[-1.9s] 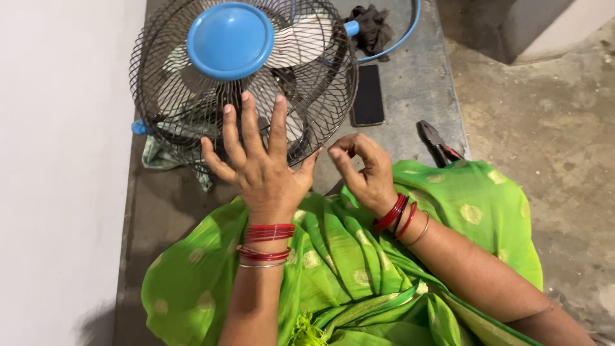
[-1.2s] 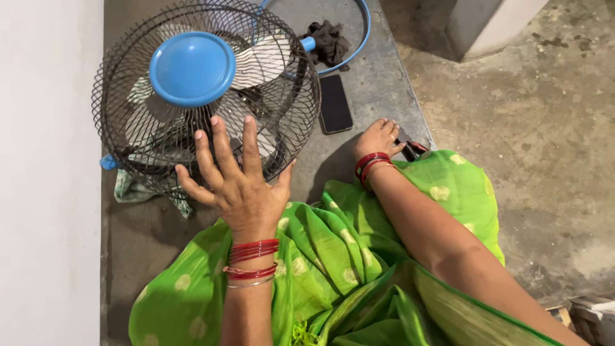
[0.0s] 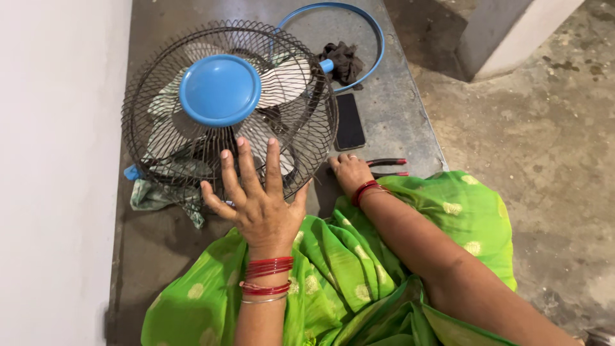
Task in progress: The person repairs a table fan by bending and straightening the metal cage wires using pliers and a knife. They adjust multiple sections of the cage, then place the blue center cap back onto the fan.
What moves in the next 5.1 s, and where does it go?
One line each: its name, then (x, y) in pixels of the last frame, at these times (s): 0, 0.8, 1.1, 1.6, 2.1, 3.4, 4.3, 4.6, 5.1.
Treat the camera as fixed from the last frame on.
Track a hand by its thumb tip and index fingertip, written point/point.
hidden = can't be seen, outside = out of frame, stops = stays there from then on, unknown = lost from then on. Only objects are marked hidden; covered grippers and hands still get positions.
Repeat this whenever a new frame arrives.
pliers with red and black handles: (370, 167) (359, 166) (346, 164) (338, 179) (332, 235) (332, 222) stops
left hand: (304, 177)/(273, 140) (304, 182)/(267, 138) (300, 181)/(264, 140) (327, 185)/(316, 168) (314, 208)/(322, 205) (316, 201)/(320, 198) (314, 199)/(321, 198) (314, 199)/(320, 197) (306, 191)/(318, 187)
right hand: (341, 168)/(335, 158) (355, 169)/(349, 161) (342, 168)/(343, 152) (343, 184)/(340, 160) (337, 235)/(332, 219) (352, 234)/(332, 234) (354, 232)/(327, 235) (352, 234)/(327, 240) (344, 236)/(328, 238)

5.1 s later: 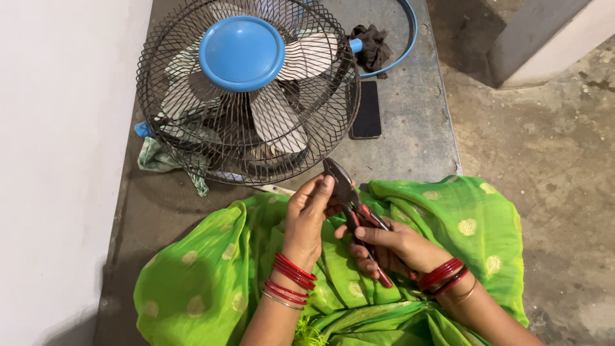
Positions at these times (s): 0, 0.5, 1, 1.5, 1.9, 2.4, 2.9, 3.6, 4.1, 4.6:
pliers with red and black handles: (357, 213) (364, 201) (361, 203) (361, 204) (362, 198) (362, 205) (359, 211) (362, 208) (362, 211) (364, 197)
left hand: (326, 180)/(338, 178) (336, 179)/(346, 179) (346, 181)/(347, 177) (349, 181)/(342, 180) (342, 176)/(349, 174) (339, 177)/(348, 174) (340, 180)/(349, 178) (325, 175)/(343, 164) (303, 163)/(322, 165) (304, 166)/(320, 167)
right hand: (359, 232)/(341, 231) (370, 231)/(377, 202) (369, 240)/(375, 187) (371, 241)/(355, 200) (368, 221)/(379, 176) (360, 241)/(361, 199) (369, 229)/(348, 216) (375, 220)/(346, 218) (367, 224)/(347, 222) (381, 226)/(378, 181)

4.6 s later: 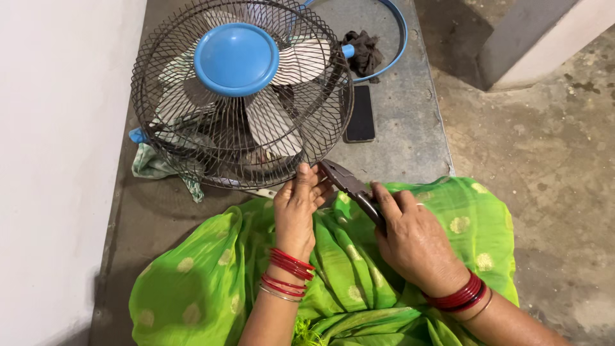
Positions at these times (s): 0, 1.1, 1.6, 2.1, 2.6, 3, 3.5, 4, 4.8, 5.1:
wire-cage table fan with blue cap: (242, 89) (245, 93) (250, 93) (251, 93) (258, 95) (259, 94) (263, 94) (255, 92) (249, 95) (248, 95)
pliers with red and black handles: (363, 199) (366, 200) (366, 201) (360, 209) (359, 215) (361, 221) (364, 237) (375, 216) (367, 172) (362, 171)
left hand: (303, 169)/(319, 171) (301, 173)/(314, 174) (306, 173)/(316, 175) (306, 176)/(315, 177) (309, 178)/(319, 180) (310, 179)/(320, 180) (312, 179)/(321, 181) (305, 176)/(317, 177) (315, 180)/(318, 177) (312, 179)/(317, 175)
right hand: (380, 228)/(376, 183) (370, 223)/(370, 205) (367, 231)/(367, 219) (364, 241)/(366, 208) (364, 250)/(358, 248) (365, 252)/(356, 229) (371, 249)/(344, 241) (376, 232)/(363, 219) (375, 194)/(362, 167) (375, 195)/(356, 177)

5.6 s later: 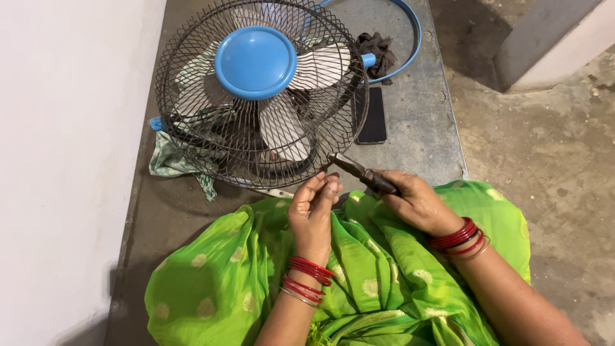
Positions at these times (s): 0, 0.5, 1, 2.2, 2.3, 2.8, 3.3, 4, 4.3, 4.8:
pliers with red and black handles: (372, 179) (374, 180) (363, 180) (382, 167) stops
left hand: (332, 185)/(326, 174) (333, 185)/(328, 174) (328, 188)/(330, 178) (313, 173)/(304, 125) (312, 174)/(304, 124) (316, 172)/(305, 122) (317, 173)/(305, 123) (309, 173)/(307, 122) stops
right hand: (388, 199)/(369, 178) (383, 188)/(372, 177) (359, 182)/(357, 172) (326, 184)/(325, 182) (328, 184)/(326, 181) (326, 179)/(327, 178) (337, 178)/(326, 176) (337, 187)/(336, 182) (335, 181)/(342, 167) (331, 169)/(343, 163)

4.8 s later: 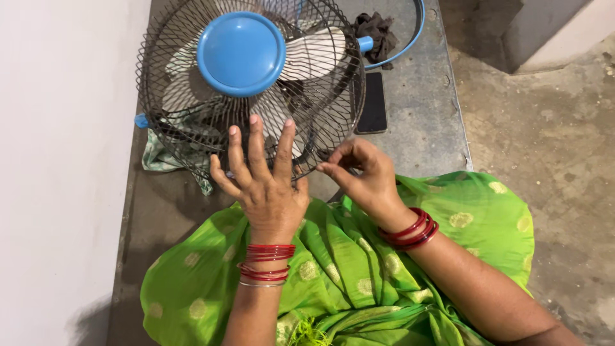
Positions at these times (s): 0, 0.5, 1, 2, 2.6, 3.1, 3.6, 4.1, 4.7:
wire-cage table fan with blue cap: (251, 86) (249, 86) (249, 85) (252, 87) (249, 88) (250, 86) (255, 84) (264, 90) (291, 108)
left hand: (295, 172)/(293, 123) (291, 168)/(290, 121) (300, 169)/(287, 119) (292, 171)/(290, 122) (295, 170)/(289, 123) (296, 171)/(289, 123) (261, 161)/(228, 125) (168, 128)/(156, 121) (189, 128)/(194, 128)
right hand: (323, 166)/(335, 160) (337, 184)/(329, 171) (329, 201)/(317, 176) (333, 171)/(332, 169) (332, 174)/(322, 174) (322, 173)/(318, 176) (357, 153)/(355, 136) (349, 148)/(365, 112) (380, 64)/(394, 54)

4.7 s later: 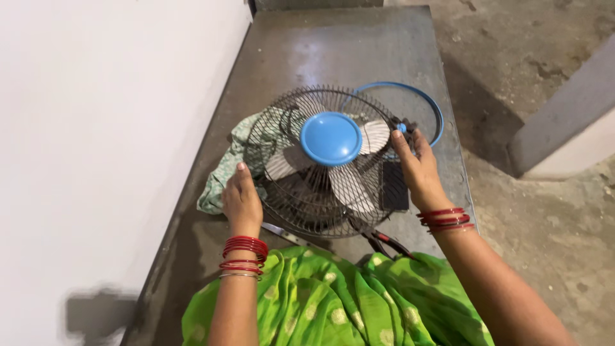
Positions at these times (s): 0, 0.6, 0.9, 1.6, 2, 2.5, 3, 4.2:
wire-cage table fan with blue cap: (325, 161) (332, 174) (328, 170) (319, 172) (313, 181) (310, 155) (292, 146) (294, 146)
left hand: (243, 168)/(242, 169) (261, 151)/(253, 164) (287, 112)/(261, 118) (377, 212)/(351, 167) (380, 230)/(376, 184) (264, 231)/(273, 176) (293, 220)/(279, 181) (308, 213)/(291, 190)
right hand: (399, 135)/(409, 129) (397, 155)/(413, 153) (385, 229)/(400, 214) (389, 150)/(388, 135) (360, 126)/(369, 122) (377, 178)/(370, 176) (350, 212)/(350, 193) (340, 206)/(335, 207)

